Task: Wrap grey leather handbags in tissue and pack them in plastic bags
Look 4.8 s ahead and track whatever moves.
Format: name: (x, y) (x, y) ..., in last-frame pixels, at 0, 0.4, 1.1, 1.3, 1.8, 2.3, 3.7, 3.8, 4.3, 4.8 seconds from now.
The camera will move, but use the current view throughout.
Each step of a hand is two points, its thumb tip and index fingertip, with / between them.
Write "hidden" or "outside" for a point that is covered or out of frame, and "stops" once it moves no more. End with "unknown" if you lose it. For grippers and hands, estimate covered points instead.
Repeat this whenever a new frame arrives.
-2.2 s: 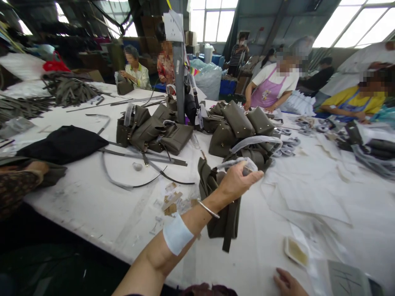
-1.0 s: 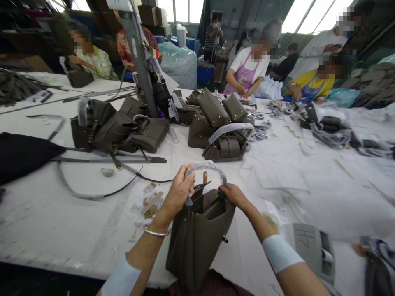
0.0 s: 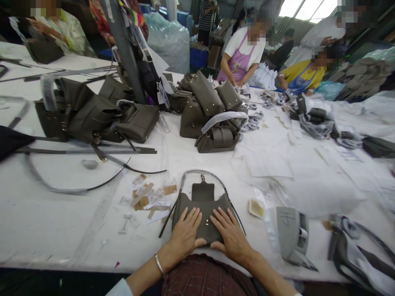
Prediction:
grey leather handbag: (204, 220) (205, 220) (208, 204) (208, 203) (206, 205) (206, 202) stops
left hand: (207, 241)/(204, 215) (205, 245)/(205, 220) (201, 216)/(210, 206) (195, 216)/(208, 209) (200, 231)/(211, 217) (201, 228)/(211, 215) (208, 234)/(209, 215) (207, 236)/(209, 215) (205, 236)/(210, 220) (205, 236)/(209, 236)
right hand: (212, 243)/(209, 216) (209, 248)/(205, 215) (226, 222)/(215, 207) (225, 220)/(213, 207) (208, 224)/(207, 205) (246, 184)/(241, 175) (207, 226)/(204, 209) (213, 225)/(207, 209) (214, 217)/(203, 206) (206, 225)/(204, 208)

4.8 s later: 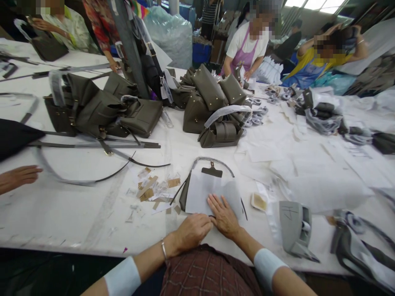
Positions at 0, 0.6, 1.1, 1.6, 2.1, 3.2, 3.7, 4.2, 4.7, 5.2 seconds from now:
grey leather handbag: (210, 195) (210, 195) (210, 195) (210, 195) (211, 195) (211, 201) (211, 200) (210, 204) stops
left hand: (207, 227)/(211, 227) (208, 204)/(209, 203) (208, 205)/(209, 204) (209, 201)/(209, 200) (209, 193)/(210, 192) (209, 189)/(205, 189) (209, 188)/(205, 188) (200, 185)/(204, 184) (198, 185)/(203, 183) (207, 219)/(210, 217)
right hand: (209, 217)/(207, 201) (214, 203)/(211, 201) (212, 202)/(210, 202) (212, 201)/(210, 201) (214, 190)/(212, 185) (215, 188)/(218, 194) (218, 183)/(225, 172) (215, 201)/(211, 195) (211, 208)/(209, 202) (210, 208)/(208, 205)

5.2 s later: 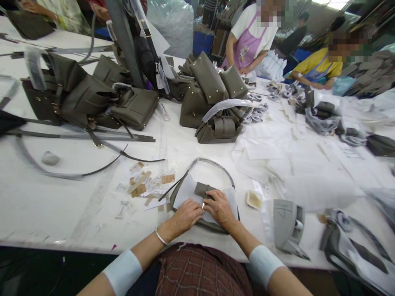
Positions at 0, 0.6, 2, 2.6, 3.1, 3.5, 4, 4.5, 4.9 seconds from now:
grey leather handbag: (204, 203) (204, 203) (208, 194) stops
left hand: (201, 216)/(205, 213) (201, 222)/(204, 217) (187, 205)/(193, 193) (209, 210)/(211, 192) (208, 211)/(209, 192) (207, 208)/(208, 191) (189, 211)/(191, 195) (134, 190)/(133, 187) (127, 186)/(125, 189)
right hand: (204, 205)/(202, 201) (202, 206)/(202, 207) (221, 211)/(211, 198) (213, 210)/(213, 196) (210, 201)/(213, 187) stops

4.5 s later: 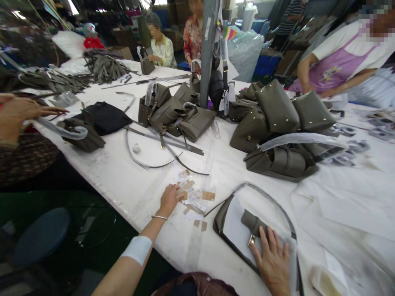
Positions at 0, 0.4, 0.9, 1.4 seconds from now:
left hand: (180, 193)/(179, 190) (176, 187)/(173, 188) (195, 187)/(195, 188) (242, 257)/(256, 244)

